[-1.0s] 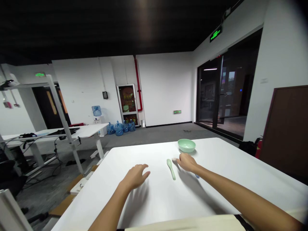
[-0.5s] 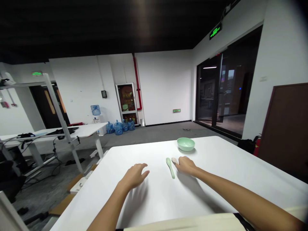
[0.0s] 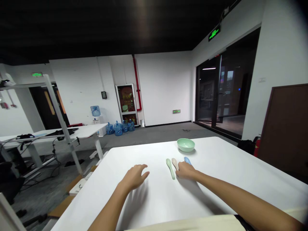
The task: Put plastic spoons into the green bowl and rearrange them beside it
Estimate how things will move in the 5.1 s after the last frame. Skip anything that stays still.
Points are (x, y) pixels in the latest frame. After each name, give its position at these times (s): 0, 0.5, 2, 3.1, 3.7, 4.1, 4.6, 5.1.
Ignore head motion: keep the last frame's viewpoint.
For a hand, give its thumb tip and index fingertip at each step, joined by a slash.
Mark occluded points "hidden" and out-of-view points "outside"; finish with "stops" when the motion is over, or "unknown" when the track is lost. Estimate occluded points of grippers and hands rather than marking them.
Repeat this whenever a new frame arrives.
green plastic spoon: (170, 167) (170, 167) (204, 158) (205, 161) (206, 163) stops
right hand: (179, 172)/(181, 173) (172, 166)/(176, 168) (209, 162)/(210, 163) (209, 165)/(210, 165) (206, 160)/(210, 162) (200, 156)/(203, 156) (202, 160)/(202, 157) (202, 161)/(203, 158)

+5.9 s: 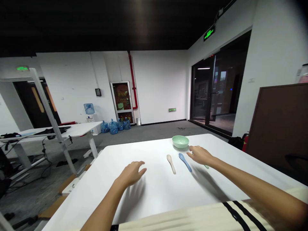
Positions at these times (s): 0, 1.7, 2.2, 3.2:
beige plastic spoon: (171, 164) (182, 140) (183, 143) (184, 144)
right hand: (187, 153)/(190, 153) (184, 142)/(187, 144) (184, 143)/(187, 145) (190, 152)/(193, 148)

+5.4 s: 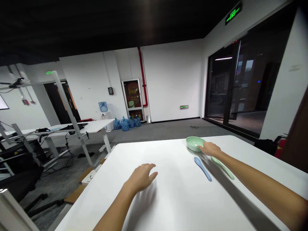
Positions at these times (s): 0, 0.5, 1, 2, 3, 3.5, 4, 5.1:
beige plastic spoon: (199, 147) (197, 147) (198, 145) (206, 170) (214, 181) (219, 185) (231, 201) (231, 201)
blue plastic spoon: (203, 168) (203, 168) (203, 168) (203, 168) (203, 168) (203, 168) (203, 168) (182, 165)
right hand: (198, 146)/(204, 149) (198, 146)/(202, 147) (202, 144)/(206, 149) (198, 160)/(205, 168) (199, 177)/(203, 178) (200, 179)/(203, 180) (201, 171)/(205, 173) (184, 167)/(186, 169)

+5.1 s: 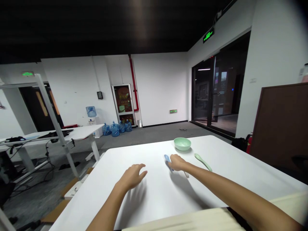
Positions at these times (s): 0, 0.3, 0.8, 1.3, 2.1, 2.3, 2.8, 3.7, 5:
beige plastic spoon: (186, 173) (186, 173) (186, 173) (186, 173) (186, 173) (186, 173) (186, 173) (186, 173) (180, 166)
blue plastic spoon: (168, 161) (164, 164) (164, 166) (164, 167) stops
right hand: (170, 164)/(173, 166) (168, 168)/(169, 170) (166, 172)/(168, 172) unknown

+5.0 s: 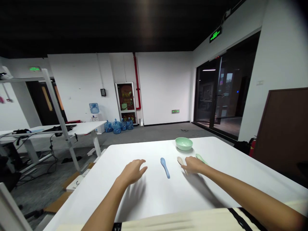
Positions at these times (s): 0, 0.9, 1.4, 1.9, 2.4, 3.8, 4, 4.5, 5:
beige plastic spoon: (182, 163) (186, 140) (186, 145) stops
right hand: (183, 166)/(188, 167) (189, 144)/(191, 145) (188, 145)/(189, 147) (186, 144)/(190, 147) (190, 148)/(194, 149) (191, 155)/(193, 153) (189, 151)/(191, 150) (184, 142)/(187, 144) (186, 145)/(188, 146)

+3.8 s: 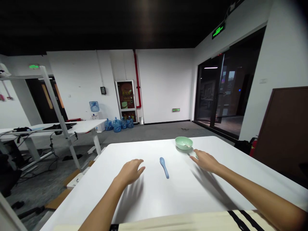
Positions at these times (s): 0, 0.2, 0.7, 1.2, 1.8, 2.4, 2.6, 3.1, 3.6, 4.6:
beige plastic spoon: (187, 146) (187, 146) (185, 143) (185, 145) (202, 140) (206, 156) (206, 156) (207, 158) (208, 160) (205, 157)
right hand: (192, 156)/(194, 154) (189, 151)/(192, 150) (184, 142)/(188, 143) (186, 145)/(188, 146) (204, 141)/(208, 145) (209, 154)/(214, 160) (210, 155)/(214, 161) (213, 163)/(216, 165) (215, 169)/(217, 171) (206, 163)/(208, 164)

